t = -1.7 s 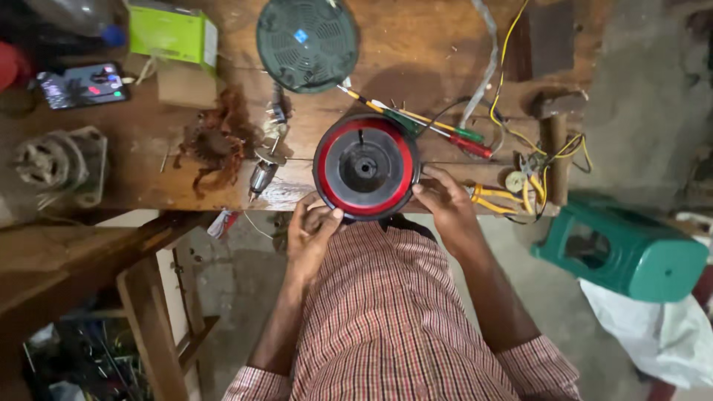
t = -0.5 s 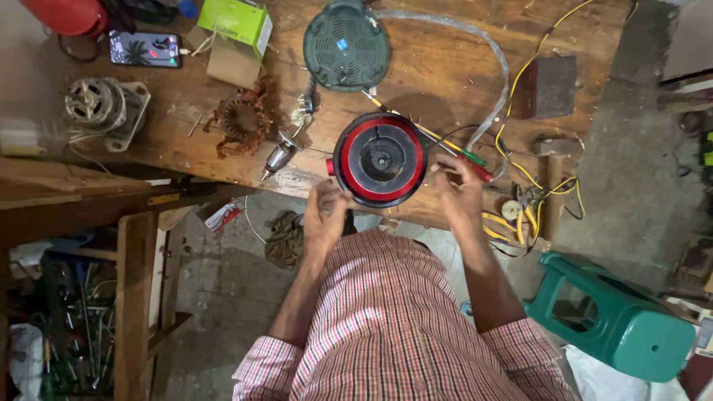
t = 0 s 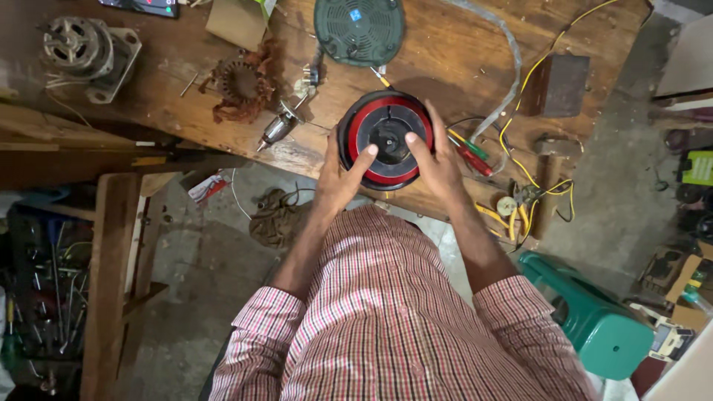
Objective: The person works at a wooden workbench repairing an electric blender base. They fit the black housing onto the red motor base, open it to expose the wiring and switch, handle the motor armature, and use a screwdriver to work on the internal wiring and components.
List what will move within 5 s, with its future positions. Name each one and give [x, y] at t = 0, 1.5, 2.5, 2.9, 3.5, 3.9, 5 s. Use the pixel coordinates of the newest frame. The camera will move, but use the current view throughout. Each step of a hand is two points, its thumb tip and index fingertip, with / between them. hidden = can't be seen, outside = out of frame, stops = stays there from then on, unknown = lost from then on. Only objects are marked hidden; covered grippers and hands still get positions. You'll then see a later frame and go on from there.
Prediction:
black housing with red ring: [387, 140] [394, 134] [386, 52] [386, 89] [393, 85] [385, 88] [388, 80]
left hand: [371, 148]/[352, 121] [391, 133]/[353, 94] [363, 114]/[346, 58] [363, 151]/[347, 77] [388, 108]/[347, 64] [384, 68]/[343, 62] [379, 54]/[350, 42]
right hand: [407, 130]/[426, 94] [444, 111]/[430, 102] [432, 69]/[454, 37] [436, 92]/[444, 65] [435, 67]/[435, 58] [420, 52]/[421, 61] [419, 47]/[420, 46]

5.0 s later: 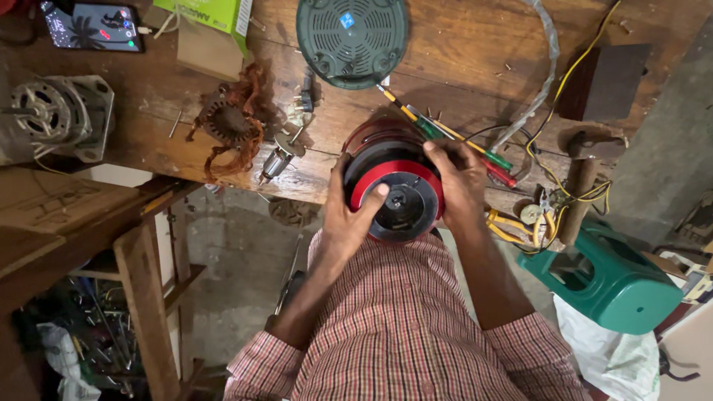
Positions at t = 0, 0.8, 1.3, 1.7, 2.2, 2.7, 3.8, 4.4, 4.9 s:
black housing with red ring: [396, 194] [391, 180] [387, 175] [384, 187] [378, 192] [373, 189] [334, 161] [335, 213] [386, 220]
red blender motor base: [381, 134] [381, 134] [381, 134] [381, 134] [381, 134] [370, 135] [358, 136] [356, 181] [344, 209]
left hand: [382, 184]/[346, 152] [375, 173]/[343, 138] [368, 175]/[337, 137] [363, 186]/[339, 145] [337, 182]/[329, 143] [346, 230]/[332, 148] [321, 196]/[320, 130] [335, 239]/[313, 194] [319, 255]/[293, 215]
right hand: [431, 147]/[433, 144] [433, 134]/[426, 130] [436, 127]/[424, 120] [434, 140]/[424, 135] [439, 149]/[428, 139] [426, 179]/[413, 136] [317, 201]/[340, 146] [334, 243]/[335, 210] [379, 253]/[386, 242]

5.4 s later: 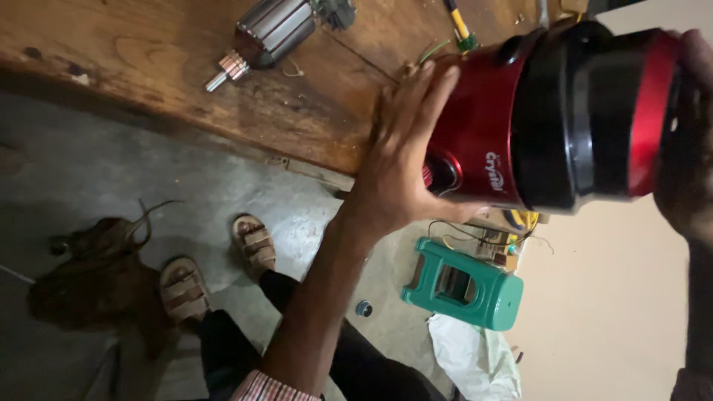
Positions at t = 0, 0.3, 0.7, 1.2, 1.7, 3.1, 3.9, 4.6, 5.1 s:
black housing with red ring: [596, 117] [602, 118] [629, 112] outside [585, 275] outside outside outside outside
red blender motor base: [468, 128] [460, 129] [458, 122] [494, 106] stops
left hand: [488, 209]/[446, 75] [459, 150]/[428, 71] [482, 139]/[452, 61] [613, 157]/[540, 81] [482, 211]/[492, 180] outside/[577, 207] outside [707, 181]/[692, 120] [685, 180]/[656, 137]
right hand: [676, 163]/[673, 58] [637, 183]/[702, 48] [654, 187]/outside outside [643, 324]/[687, 369] outside outside outside outside

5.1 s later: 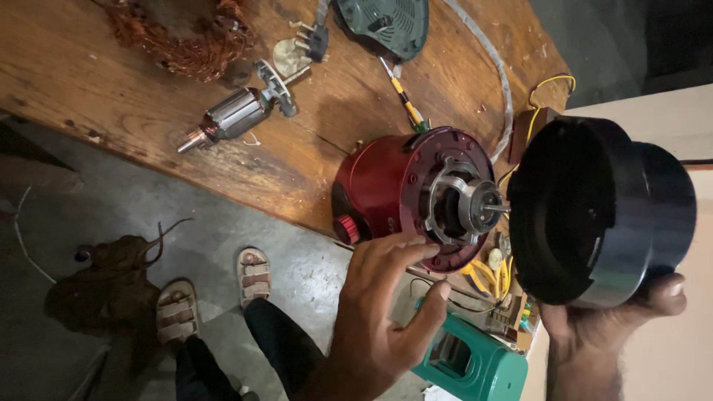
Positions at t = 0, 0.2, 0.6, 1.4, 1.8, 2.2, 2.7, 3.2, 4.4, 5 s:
black housing with red ring: [599, 212] [602, 210] [579, 188] [491, 187] [488, 194] [493, 196] [494, 195] [475, 190] [580, 185] [573, 188]
red blender motor base: [412, 197] [412, 197] [412, 197] [412, 197] [376, 175] [372, 176] [371, 176] [370, 170] [471, 183] [462, 190]
left hand: [447, 290]/[431, 252] [436, 284]/[424, 245] [422, 266]/[405, 219] [421, 259]/[397, 191] [417, 261]/[392, 195] [421, 261]/[385, 187] [424, 266]/[384, 189] [433, 271]/[388, 171] [494, 192]/[489, 138] [492, 196]/[503, 127]
right hand: [679, 287]/[609, 202] [673, 294]/[616, 202] [635, 264]/[577, 196] [510, 273]/[555, 149] [503, 282]/[540, 155] [510, 290]/[546, 158] [524, 282]/[561, 158] [479, 277]/[537, 151] [596, 237]/[597, 176] [587, 237]/[601, 170]

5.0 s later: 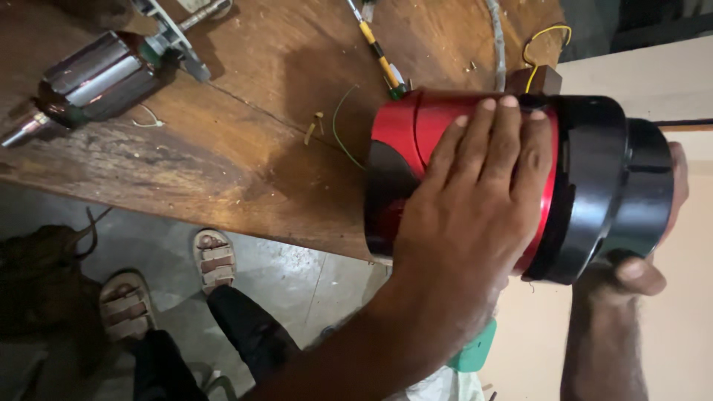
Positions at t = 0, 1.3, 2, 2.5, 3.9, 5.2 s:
black housing with red ring: [607, 189] [511, 224] [546, 217] [559, 226] [538, 112] [365, 35]
red blender motor base: [451, 178] [325, 176] [445, 176] hidden [682, 267] [522, 146]
left hand: [505, 209]/[533, 109] [465, 320]/[418, 111] [485, 325]/[522, 166] [467, 339]/[538, 184] [495, 277]/[342, 216] [305, 126]/[400, 134]
right hand: [629, 264]/[644, 164] [590, 311]/[654, 152] outside/[697, 60] [648, 239]/[612, 158] outside outside

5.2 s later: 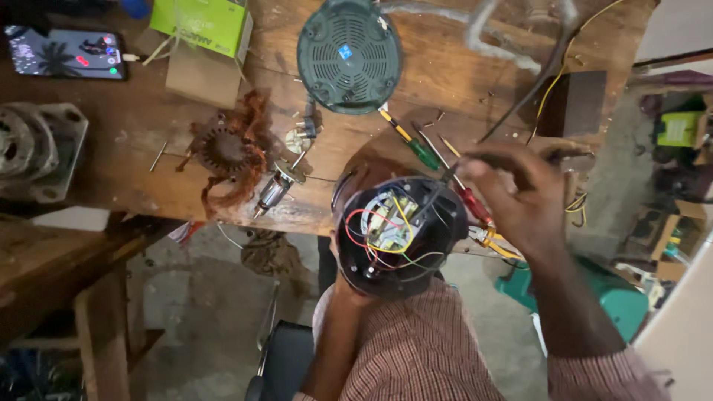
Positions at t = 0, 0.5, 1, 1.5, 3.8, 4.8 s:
red blender motor base: [399, 234] [412, 245] [423, 246] stops
plastic-wrapped power cord: [496, 47] [480, 101] stops
left hand: [341, 227]/[383, 215] [371, 252]/[395, 237] [381, 300]/[391, 283] [502, 289]/[507, 283] outside [515, 371]/[519, 355]
right hand: [474, 168]/[473, 154] [522, 258]/[522, 244] [540, 182]/[541, 177] [523, 286]/[525, 274] [450, 132]/[454, 127] [515, 338]/[509, 330]

